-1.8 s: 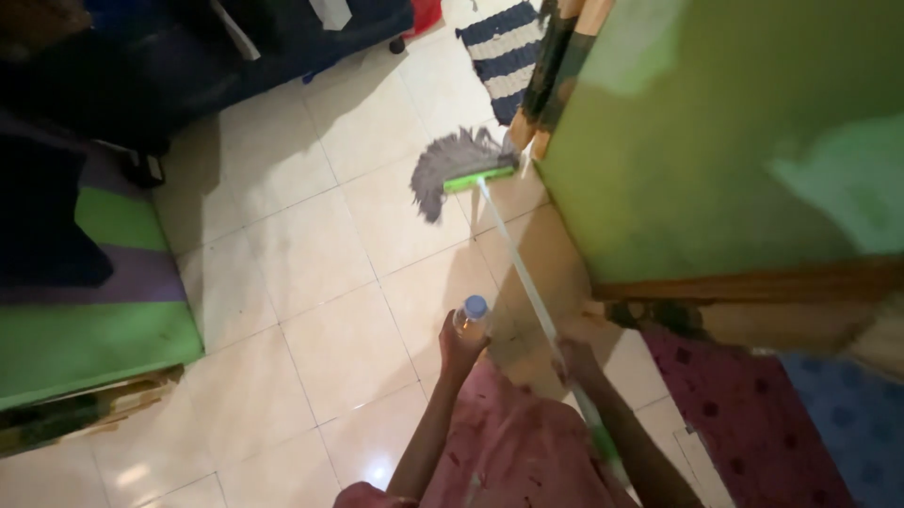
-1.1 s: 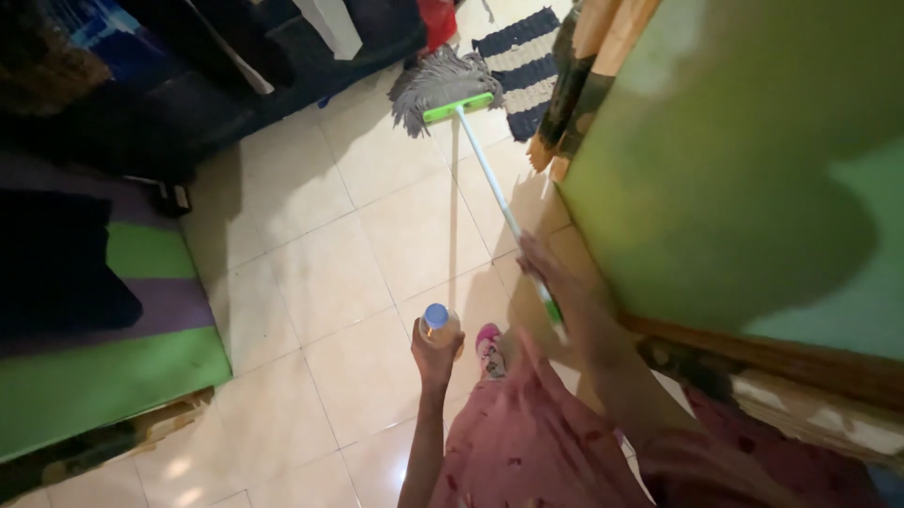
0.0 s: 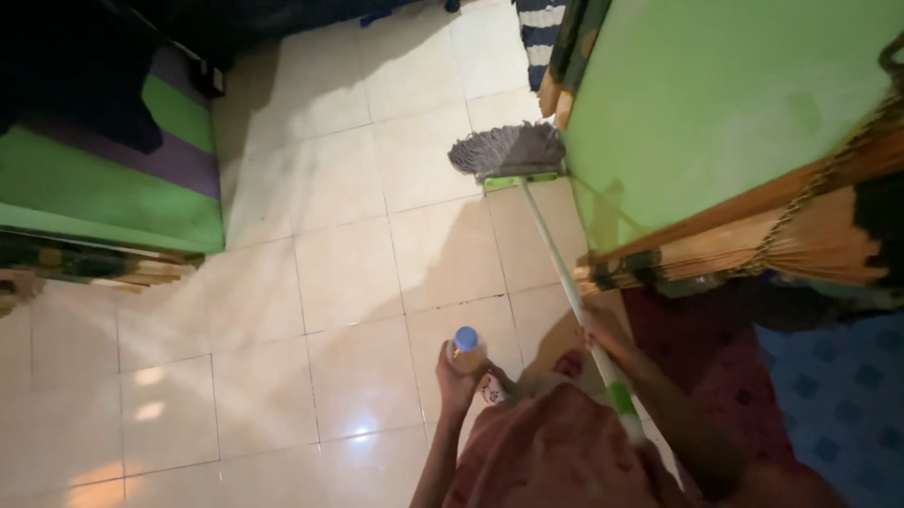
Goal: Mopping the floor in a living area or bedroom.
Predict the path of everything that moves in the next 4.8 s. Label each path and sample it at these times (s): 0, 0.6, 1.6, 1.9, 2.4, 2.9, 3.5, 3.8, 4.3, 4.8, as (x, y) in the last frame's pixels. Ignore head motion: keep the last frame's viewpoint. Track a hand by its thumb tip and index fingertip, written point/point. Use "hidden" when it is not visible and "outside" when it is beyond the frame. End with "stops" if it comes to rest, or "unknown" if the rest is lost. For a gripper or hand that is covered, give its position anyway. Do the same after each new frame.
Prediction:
grey string mop with white and green handle: (551, 247) (511, 219) (522, 294) (465, 207) (468, 250) (539, 331) (413, 298) (315, 260) (346, 272) (507, 304)
clear plastic bottle with blue cap: (466, 351) (444, 394) (531, 434) (466, 388) (466, 395) (582, 398) (456, 417) (379, 438) (391, 427) (529, 365)
left hand: (489, 362)/(466, 343) (467, 401)/(441, 384) (558, 443)/(529, 425) (491, 391)/(465, 379) (490, 392)/(460, 386) (610, 397)/(579, 396) (478, 408)/(444, 408) (395, 422)/(373, 431) (403, 416)/(381, 424) (552, 357)/(523, 360)
right hand: (581, 303)/(576, 319) (520, 275)/(515, 288) (549, 332)/(548, 339) (488, 238)/(490, 246) (509, 296)/(505, 294) (648, 358)/(635, 348) (461, 306)/(463, 314) (350, 269)/(359, 274) (400, 296)/(400, 300) (601, 299)/(590, 292)

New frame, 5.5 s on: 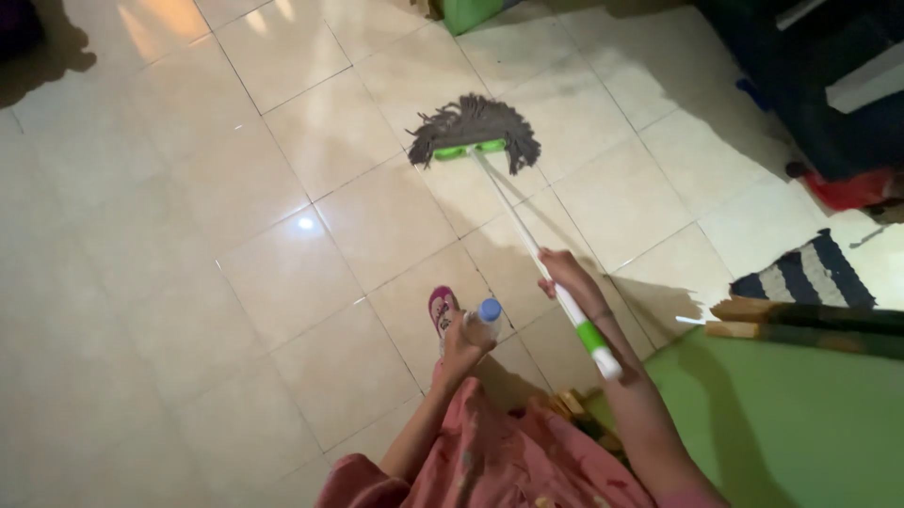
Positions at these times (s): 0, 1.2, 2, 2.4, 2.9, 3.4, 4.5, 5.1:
grey string mop with white and green handle: (514, 216) (531, 311) (433, 191) (346, 141) (395, 275) (453, 409) (321, 330) (374, 462)
clear plastic bottle with blue cap: (483, 323) (470, 335) (410, 313) (311, 291) (343, 392) (410, 478) (278, 498) outside
left hand: (492, 338)/(475, 316) (500, 345)/(475, 331) (432, 321)/(410, 309) (330, 288)/(310, 278) (364, 396)/(343, 386) (429, 489)/(409, 471) (296, 499)/(275, 489) outside
right hand: (541, 251)/(537, 263) (596, 385)/(594, 373) (479, 227)/(478, 229) (363, 196)/(364, 193) (426, 344)/(431, 328) (512, 479)/(507, 458) (354, 402)/(361, 381) outside

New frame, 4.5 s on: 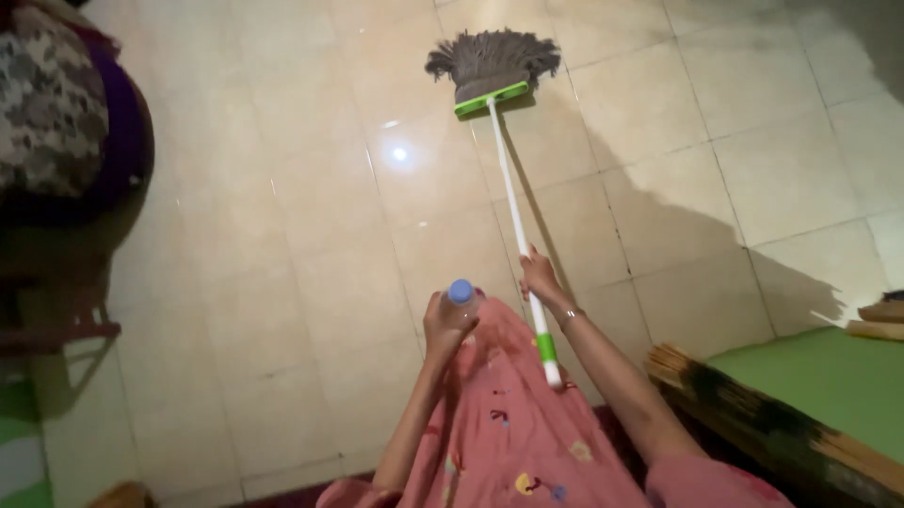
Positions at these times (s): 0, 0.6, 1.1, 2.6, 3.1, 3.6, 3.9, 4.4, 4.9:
grey string mop with white and green handle: (507, 181) (529, 314) (462, 180) (493, 241) (476, 245) (412, 217) (470, 322) (486, 381) (348, 248)
clear plastic bottle with blue cap: (459, 305) (516, 389) (418, 333) (451, 306) (444, 309) (385, 357) (434, 406) (445, 450) (342, 415)
left hand: (475, 310)/(457, 297) (536, 407)/(516, 382) (439, 342)/(418, 327) (470, 319)/(449, 297) (466, 322)/(446, 301) (412, 364)/(388, 349) (457, 418)/(433, 399) (471, 462)/(440, 437) (361, 423)/(334, 400)
right hand: (522, 255)/(526, 243) (570, 393)/(563, 381) (484, 239)/(482, 242) (551, 325)/(543, 313) (520, 300)/(515, 300) (432, 276)/(433, 278) (515, 381)/(508, 376) (536, 438)/(539, 448) (382, 289)/(382, 287)

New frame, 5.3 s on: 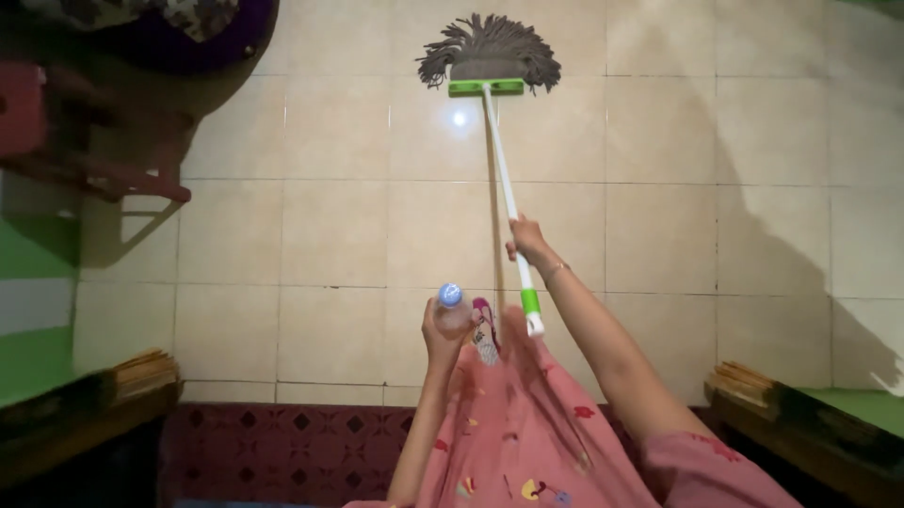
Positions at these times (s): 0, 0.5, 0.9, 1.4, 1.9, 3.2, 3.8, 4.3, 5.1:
grey string mop with white and green handle: (500, 152) (531, 324) (529, 343) (426, 171) (399, 185) (324, 182) (292, 175) (291, 363) (219, 166)
clear plastic bottle with blue cap: (452, 310) (496, 388) (468, 397) (371, 320) (297, 313) (265, 330) (186, 303) (252, 396) (142, 286)
left hand: (479, 316)/(453, 300) (515, 408)/(496, 377) (487, 414)/(468, 390) (390, 334)/(369, 305) (321, 324)/(299, 303) (283, 346)/(268, 317) (205, 316)/(188, 292) (261, 418)/(255, 385) (153, 297)/(137, 272)
right hand: (511, 218)/(510, 222) (561, 397)/(553, 392) (567, 405)/(566, 417) (443, 217)/(442, 227) (404, 253)/(405, 252) (341, 231)/(341, 239) (290, 241)/(295, 235) (310, 448)/(307, 453) (236, 208)/(241, 222)

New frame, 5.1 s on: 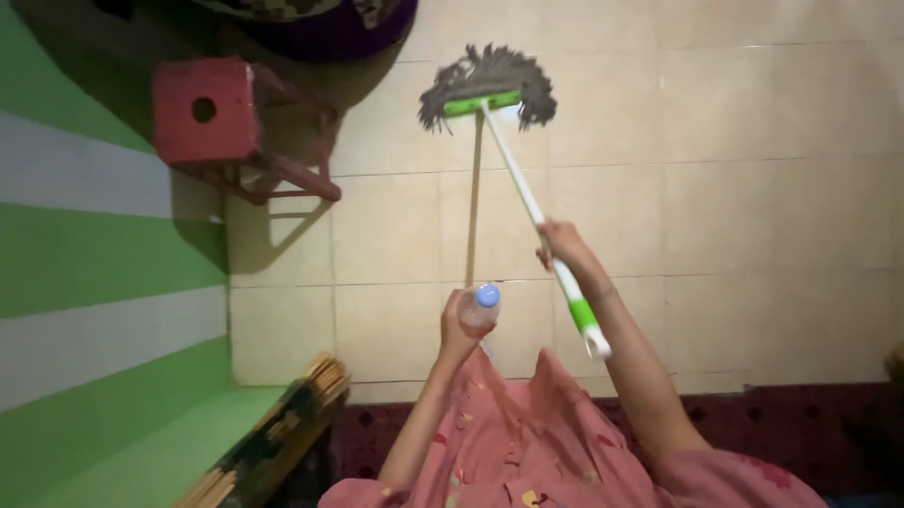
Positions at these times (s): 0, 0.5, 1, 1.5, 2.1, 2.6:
grey string mop with white and green handle: (517, 175) (479, 162) (526, 318) (476, 186) (431, 145) (489, 351)
clear plastic bottle with blue cap: (480, 309) (437, 321) (496, 374) (421, 318) (354, 262) (472, 404)
left hand: (494, 321)/(474, 295) (458, 331)/(438, 310) (517, 390)/(501, 357) (440, 332)/(420, 301) (373, 274)/(355, 253) (484, 415)/(467, 383)
right hand: (541, 219)/(537, 233) (487, 241)/(483, 235) (558, 407)/(554, 417) (509, 245)/(506, 264) (437, 231)/(441, 219) (514, 426)/(506, 414)

